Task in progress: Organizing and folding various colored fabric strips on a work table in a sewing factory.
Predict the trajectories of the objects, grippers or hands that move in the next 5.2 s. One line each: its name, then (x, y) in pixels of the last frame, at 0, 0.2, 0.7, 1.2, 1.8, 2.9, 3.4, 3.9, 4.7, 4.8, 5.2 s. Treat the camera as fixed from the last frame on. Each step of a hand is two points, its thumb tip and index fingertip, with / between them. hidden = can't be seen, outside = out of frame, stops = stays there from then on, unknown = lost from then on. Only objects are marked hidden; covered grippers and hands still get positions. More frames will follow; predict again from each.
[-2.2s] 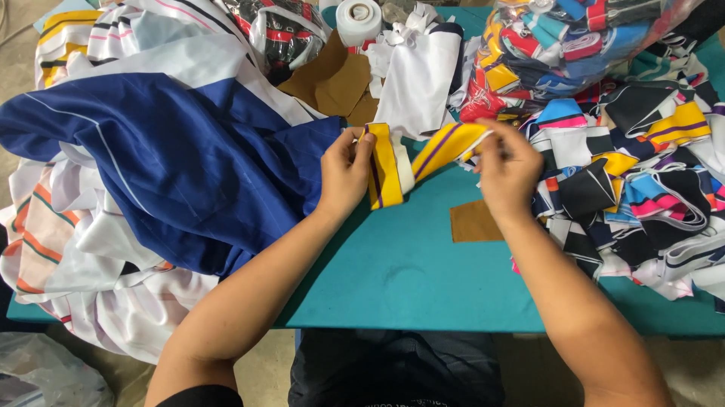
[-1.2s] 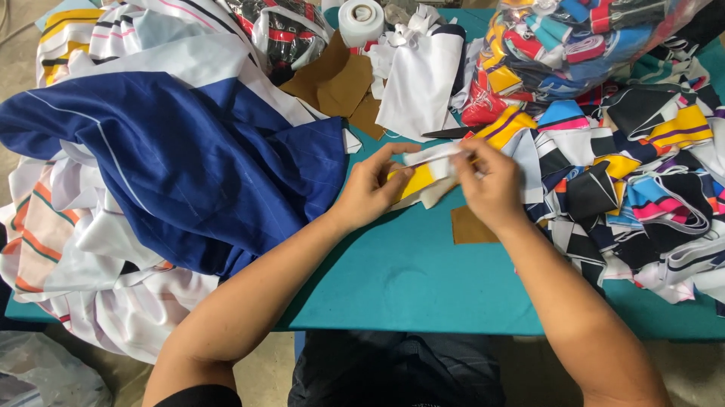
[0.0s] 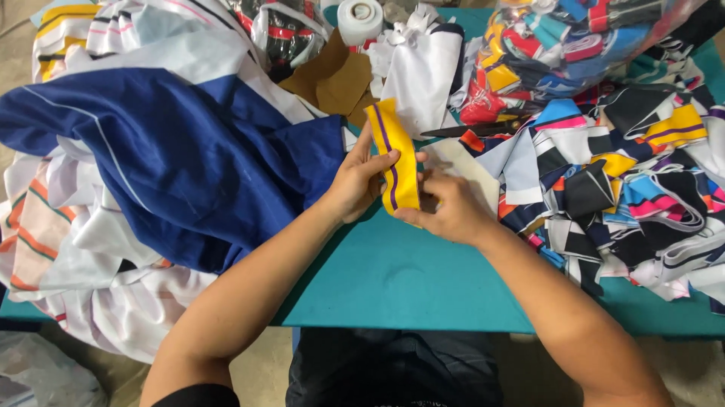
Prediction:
yellow fabric strip with purple stripe: (395, 161) (398, 178) (465, 157) (432, 194) (453, 168) (434, 185) (440, 184) (397, 167) (409, 140) (414, 151) (403, 176)
left hand: (402, 151)/(392, 110) (395, 148)/(363, 105) (410, 195)/(417, 193) (419, 183)/(419, 152) (424, 204)/(415, 214) (389, 165)/(386, 156) (402, 181)/(421, 178) (361, 145)/(374, 130) (382, 150)/(358, 112) (378, 146)/(357, 112) (385, 150)/(364, 115)
right hand: (395, 206)/(414, 203) (403, 205)/(412, 219) (469, 158)/(461, 126) (438, 191)/(410, 175) (462, 175)/(443, 163) (450, 202)/(438, 202) (464, 222)/(439, 185) (438, 209)/(428, 206) (486, 159)/(481, 155) (485, 188)/(474, 187) (451, 199)/(435, 193)

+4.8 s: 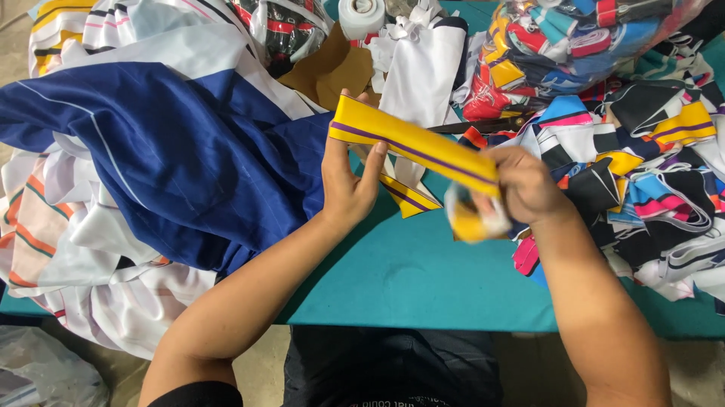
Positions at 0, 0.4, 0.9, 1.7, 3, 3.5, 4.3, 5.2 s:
yellow fabric strip with purple stripe: (417, 145) (405, 171) (397, 161) (397, 188) (407, 155) (426, 164) (428, 132) (457, 171)
left hand: (381, 140)/(359, 105) (387, 144)/(366, 108) (366, 130)/(349, 106) (405, 157)/(397, 130) (365, 129)/(371, 125) (392, 153)/(393, 155) (416, 164)/(389, 140) (381, 147)/(384, 134)
right hand: (489, 183)/(478, 182) (454, 194)/(438, 188) (465, 202)/(445, 193) (421, 203)/(419, 176) (441, 181)/(433, 198) (458, 194)/(438, 179) (446, 79)/(434, 87) (562, 220)/(528, 222)

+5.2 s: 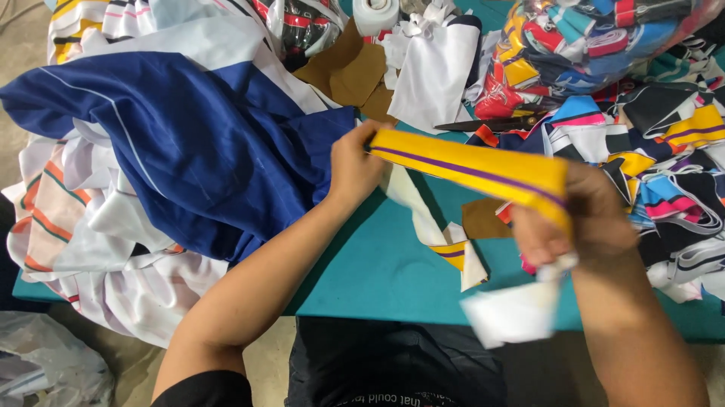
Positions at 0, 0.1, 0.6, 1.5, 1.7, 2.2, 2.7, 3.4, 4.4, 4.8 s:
yellow fabric strip with purple stripe: (467, 165) (474, 161) (460, 175) (433, 127) (402, 154) (392, 163) (398, 151) (434, 166) (448, 192) (427, 192)
left hand: (390, 142)/(394, 129) (391, 149)/(401, 137) (436, 215)/(446, 158) (387, 146)/(389, 143) (357, 123)/(363, 111) (368, 117)/(356, 86) (360, 113)/(344, 91) (384, 123)/(383, 164) (447, 198)/(449, 163) (421, 176)/(415, 178)
right hand: (573, 213)/(538, 214) (571, 203)/(546, 211) (478, 194)/(451, 148) (491, 164)/(479, 130) (438, 188)/(427, 164) (420, 211)/(419, 212) (436, 193)/(435, 182) (449, 156)/(445, 164) (435, 188)/(432, 184) (434, 192)/(430, 191)

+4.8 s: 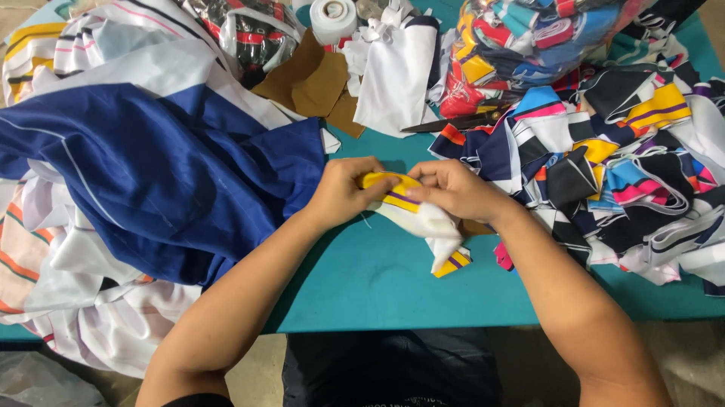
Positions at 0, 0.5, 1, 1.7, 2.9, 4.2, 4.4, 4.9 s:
yellow fabric strip with purple stripe: (399, 197) (414, 202) (406, 196) (397, 169) (399, 176) (403, 183) (400, 179) (409, 179)
left hand: (391, 180)/(386, 184) (406, 183)/(411, 160) (395, 191)/(398, 187) (382, 172)/(385, 167) (380, 172)/(381, 179) (401, 181)/(394, 184) (393, 177)/(389, 181) (411, 187)/(408, 186)
right hand: (405, 195)/(402, 195) (407, 192)/(401, 187) (414, 192)/(406, 179) (421, 177)/(412, 178) (430, 171)/(414, 168) (422, 178)/(413, 172) (426, 169)/(415, 164) (423, 165)/(421, 159)

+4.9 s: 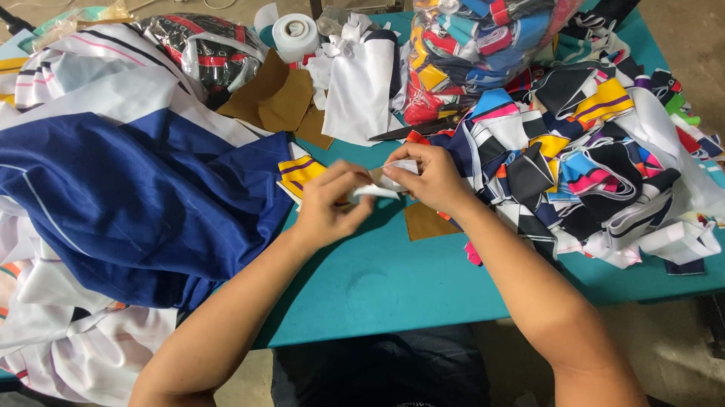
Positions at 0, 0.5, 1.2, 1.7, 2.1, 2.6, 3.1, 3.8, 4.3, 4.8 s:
yellow fabric strip with purple stripe: (374, 185) (374, 186) (372, 186) (369, 190) (364, 191) (370, 188) (376, 217) (358, 220) (355, 222) (371, 235)
left hand: (374, 192)/(371, 192) (376, 191)/(367, 189) (370, 177)/(361, 181) (367, 174)/(358, 181) (363, 168)/(354, 179) (371, 178)/(361, 181) (317, 235)/(315, 237) (192, 214)/(191, 207) (178, 236)/(175, 225) (234, 253)/(243, 227)
right hand: (389, 171)/(386, 165) (382, 180)/(375, 168) (378, 173)/(373, 174) (380, 176)/(374, 180) (377, 182)/(371, 181) (383, 169)/(381, 170) (481, 182)/(476, 180) (543, 217)/(537, 215) (545, 212)/(539, 210) (528, 216)/(525, 219)

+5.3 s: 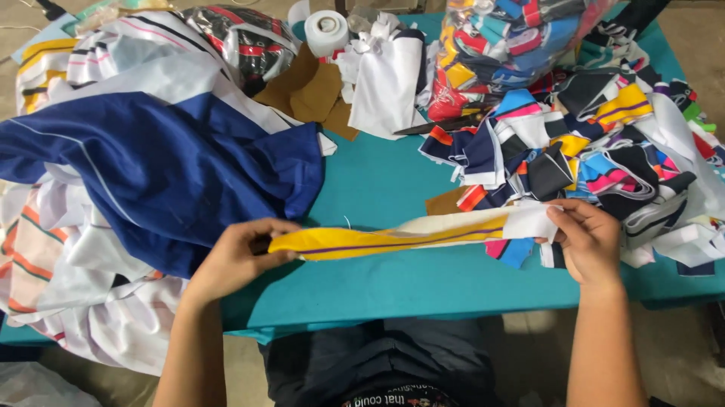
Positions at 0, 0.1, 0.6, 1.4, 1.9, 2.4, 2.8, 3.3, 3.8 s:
yellow fabric strip with purple stripe: (402, 236) (403, 246) (415, 248) (406, 229) (408, 245) (411, 247) (427, 225) (446, 229) (444, 233)
left hand: (296, 257)/(302, 233) (298, 266)/(299, 257) (313, 287)/(315, 258) (274, 245)/(266, 257) (294, 272)/(299, 254) (277, 259)/(270, 268) (303, 240)/(288, 246) (315, 252)/(312, 247) (317, 261)/(320, 246)
right hand: (551, 212)/(548, 208) (552, 212)/(550, 209) (551, 212)/(549, 209) (562, 208)/(559, 207) (562, 203)/(555, 203) (562, 204)/(558, 199) (575, 205)/(574, 196) (593, 193)/(602, 183) (576, 188)/(586, 181)

